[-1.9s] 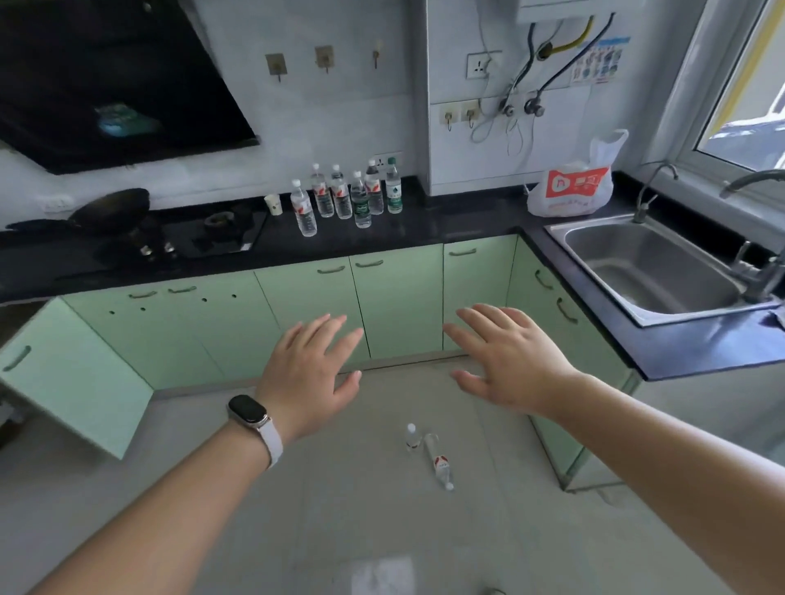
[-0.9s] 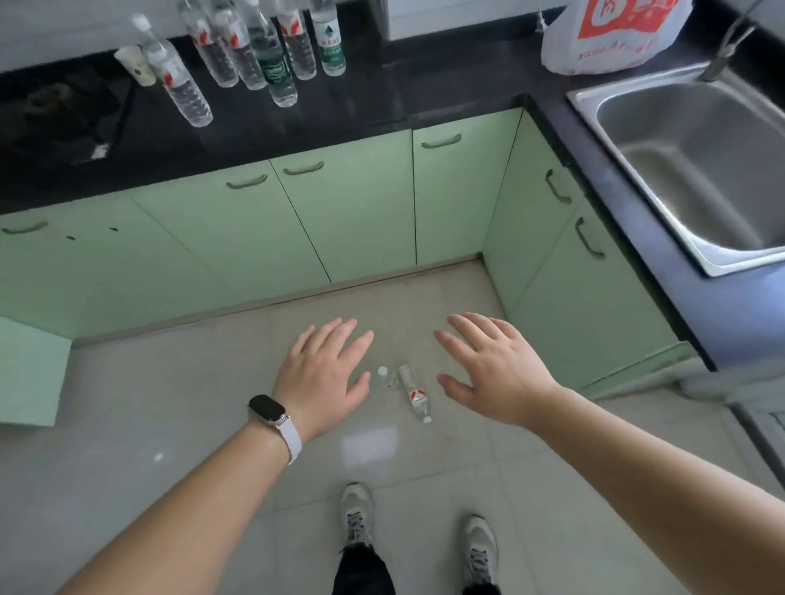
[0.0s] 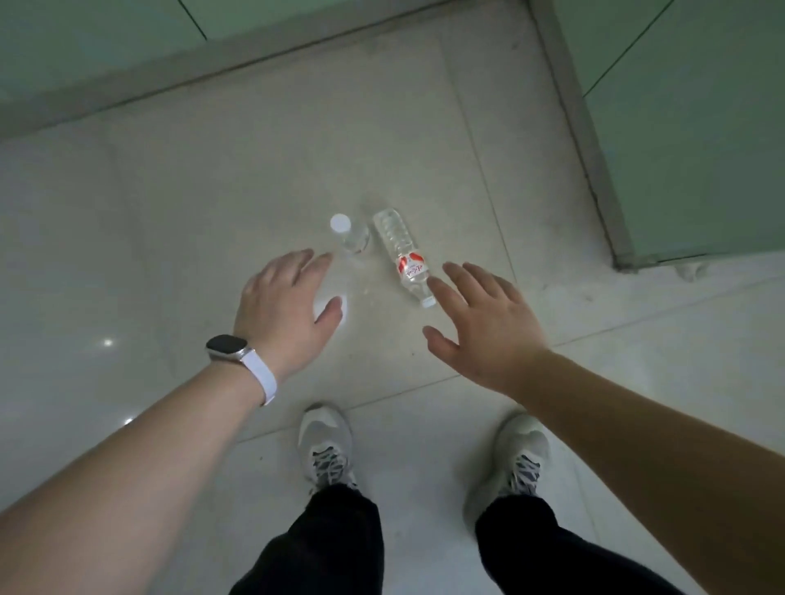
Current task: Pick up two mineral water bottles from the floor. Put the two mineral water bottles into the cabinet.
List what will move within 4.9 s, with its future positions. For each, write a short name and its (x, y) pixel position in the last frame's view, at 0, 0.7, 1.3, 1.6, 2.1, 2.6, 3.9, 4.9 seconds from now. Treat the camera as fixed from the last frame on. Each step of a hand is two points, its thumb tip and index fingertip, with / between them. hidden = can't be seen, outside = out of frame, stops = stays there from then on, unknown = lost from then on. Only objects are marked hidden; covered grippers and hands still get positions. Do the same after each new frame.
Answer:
clear water bottle with red and white label: (351, 234) (351, 234) (351, 236) (350, 232) (352, 224) (334, 226) hidden hidden
clear water bottle with red and white label: (404, 255) (404, 255) (408, 244) (411, 230) (399, 203) (397, 203) hidden hidden
left hand: (337, 299)/(322, 262) (364, 267)/(341, 236) (367, 245)/(344, 226) (366, 244)/(344, 226) (372, 234)/(347, 215) (352, 233)/(330, 215) unknown
right hand: (428, 328)/(436, 280) (412, 302)/(424, 269) (417, 276)/(435, 245) (417, 243)/(432, 218) (383, 217)/(404, 180) (380, 219)/(401, 192) unknown

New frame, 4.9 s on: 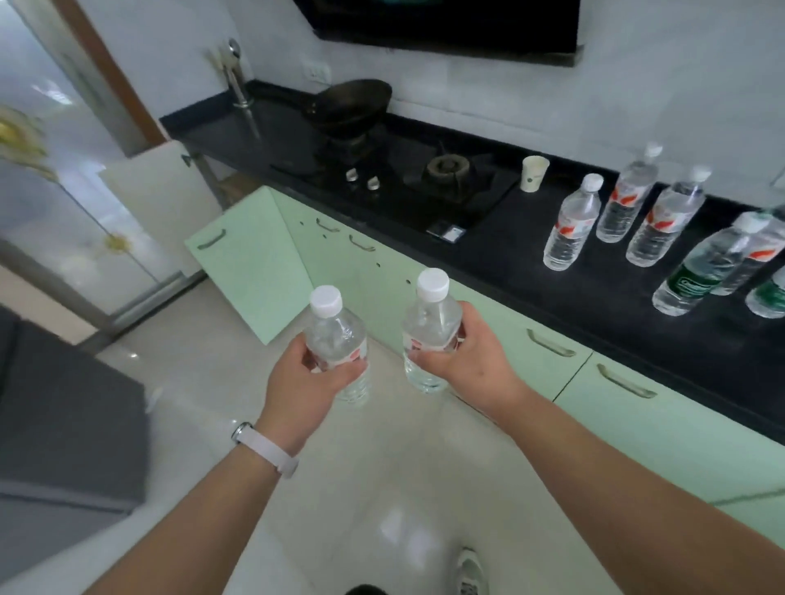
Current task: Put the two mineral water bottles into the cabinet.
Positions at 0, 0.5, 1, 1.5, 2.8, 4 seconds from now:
clear water bottle with red and white label: (337, 347) (195, 339) (41, 300) (34, 260) (14, 188) (124, 143)
clear water bottle with red and white label: (430, 332) (285, 290) (117, 249) (92, 220) (43, 166) (152, 140)
left hand: (364, 363)/(339, 334) (222, 342)/(196, 327) (62, 299)/(45, 292) (54, 258)/(37, 254) (25, 189)/(19, 184) (127, 147)/(129, 143)
right hand: (410, 354)/(431, 317) (272, 313)/(282, 277) (108, 268)/(113, 239) (83, 234)/(88, 212) (36, 174)/(41, 159) (142, 143)/(157, 138)

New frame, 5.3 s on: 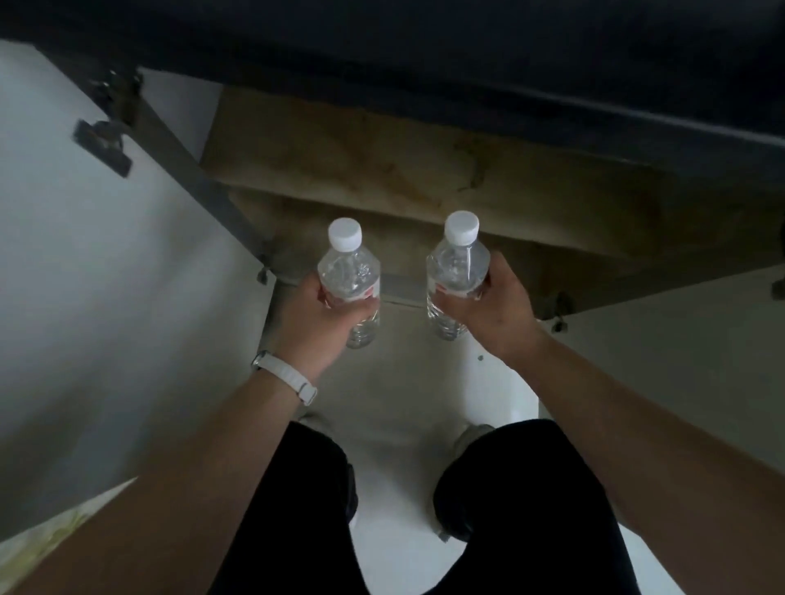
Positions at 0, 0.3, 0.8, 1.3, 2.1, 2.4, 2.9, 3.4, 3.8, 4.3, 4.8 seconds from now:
clear water bottle with red and white label: (351, 283) (368, 278) (366, 262) (356, 178) (364, 131) (364, 130) (352, 68) (350, 60) (356, 76) (356, 76) hidden
clear water bottle with red and white label: (456, 276) (440, 281) (428, 266) (450, 191) (450, 136) (452, 134) (437, 80) (435, 67) (434, 76) (434, 76) hidden
left hand: (380, 304)/(359, 275) (386, 292)/(368, 267) (380, 271)/(364, 244) (371, 182)/(359, 165) (385, 156)/(357, 117) (382, 188)/(359, 146) (374, 126)/(350, 93) (373, 121)/(342, 81) (369, 146)/(350, 106) (381, 225)/(371, 195) (363, 318)/(351, 278)
right hand: (432, 299)/(463, 258) (423, 291)/(443, 264) (411, 277)/(429, 244) (431, 196)/(453, 166) (422, 165)/(458, 120) (421, 185)/(453, 143) (411, 133)/(445, 99) (407, 125)/(436, 90) (421, 133)/(438, 100) (428, 222)/(435, 190) (436, 319)/(436, 276)

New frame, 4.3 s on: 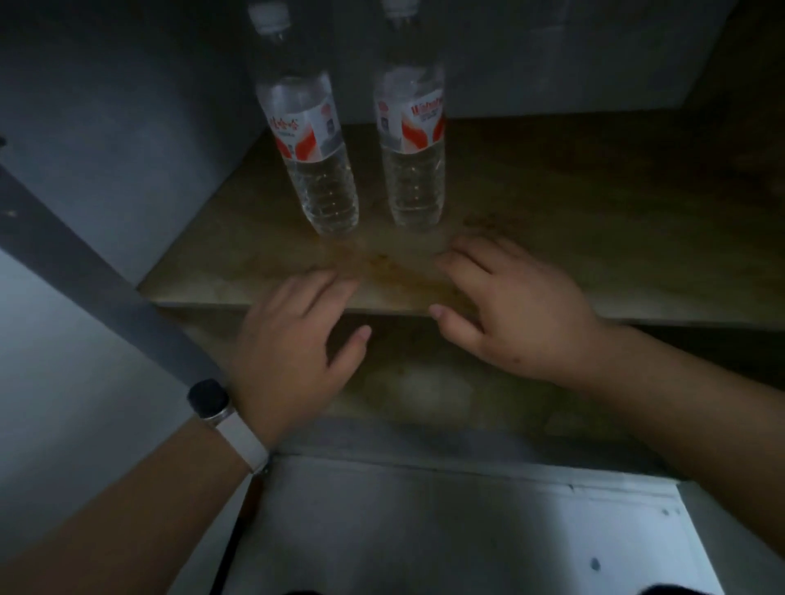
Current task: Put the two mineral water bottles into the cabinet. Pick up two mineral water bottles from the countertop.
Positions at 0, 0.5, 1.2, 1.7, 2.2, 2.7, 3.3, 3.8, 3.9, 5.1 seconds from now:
left hand: (363, 326)/(348, 287) (149, 509)/(173, 372) unknown
right hand: (438, 308)/(442, 266) (417, 488)/(429, 343) unknown

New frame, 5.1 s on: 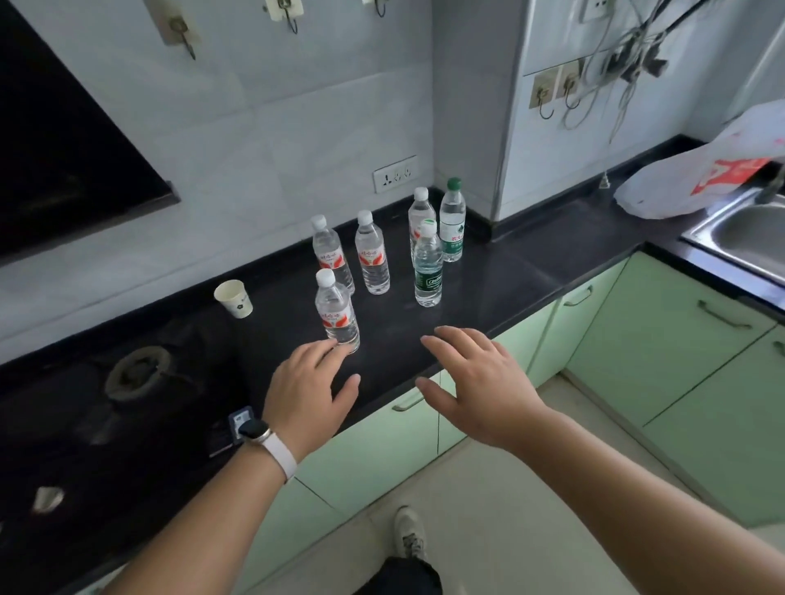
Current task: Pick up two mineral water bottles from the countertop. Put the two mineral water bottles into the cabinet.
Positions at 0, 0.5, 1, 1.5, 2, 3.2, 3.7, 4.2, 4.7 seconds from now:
clear water bottle with red and white label: (336, 313) (336, 313) (335, 311) (354, 302) (360, 302) outside outside hidden hidden
clear water bottle with dark green label: (428, 265) (428, 265) (428, 265) (427, 269) (411, 267) outside outside outside hidden
left hand: (351, 376)/(344, 352) (343, 336)/(320, 321) (355, 322)/(330, 301) (376, 303)/(346, 289) (385, 295)/(348, 292) outside outside unknown
right hand: (420, 381)/(426, 345) (427, 304)/(438, 290) (431, 282)/(448, 269) (428, 281)/(432, 258) (419, 278)/(413, 261) outside outside outside unknown

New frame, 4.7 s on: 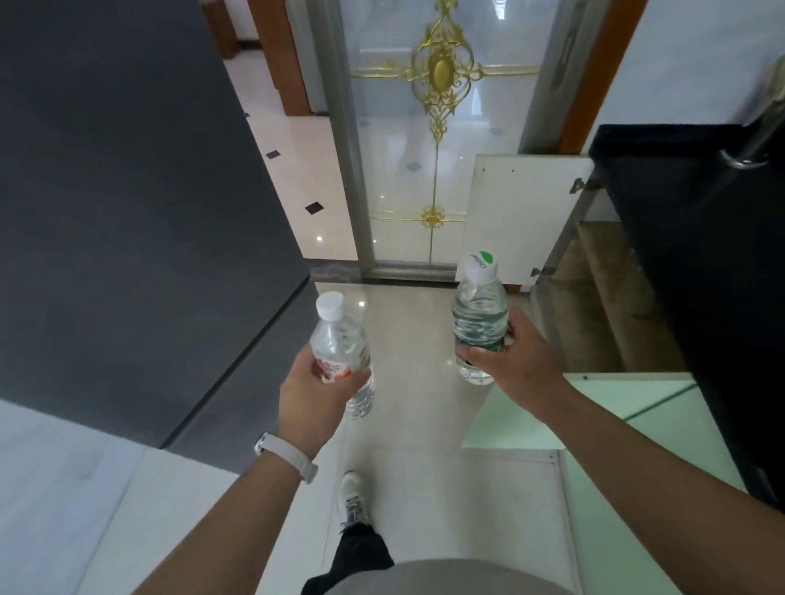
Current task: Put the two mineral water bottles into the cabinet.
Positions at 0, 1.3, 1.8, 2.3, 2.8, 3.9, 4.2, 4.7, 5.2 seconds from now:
clear water bottle with red and white label: (341, 355) (448, 147) (515, 141) (522, 142) (530, 189) (612, 221) (623, 223) (623, 225) (607, 216)
clear water bottle with dark green label: (480, 319) (513, 177) (568, 186) (558, 178) (562, 222) (636, 252) (647, 253) (650, 255) (621, 240)
left hand: (367, 375)/(340, 343) (451, 186)/(447, 166) (511, 178)/(513, 163) (517, 175)/(522, 165) (525, 219)/(528, 205) (616, 233)/(617, 220) (626, 233)/(626, 222) (611, 243)/(619, 232) (568, 238)/(578, 236)
right hand: (458, 351)/(480, 324) (495, 192)/(510, 188) (544, 196)/(565, 198) (538, 187)/(560, 190) (543, 228)/(563, 231) (619, 247)/(643, 246) (624, 248)/(648, 248) (623, 254)/(648, 257) (595, 251)/(608, 259)

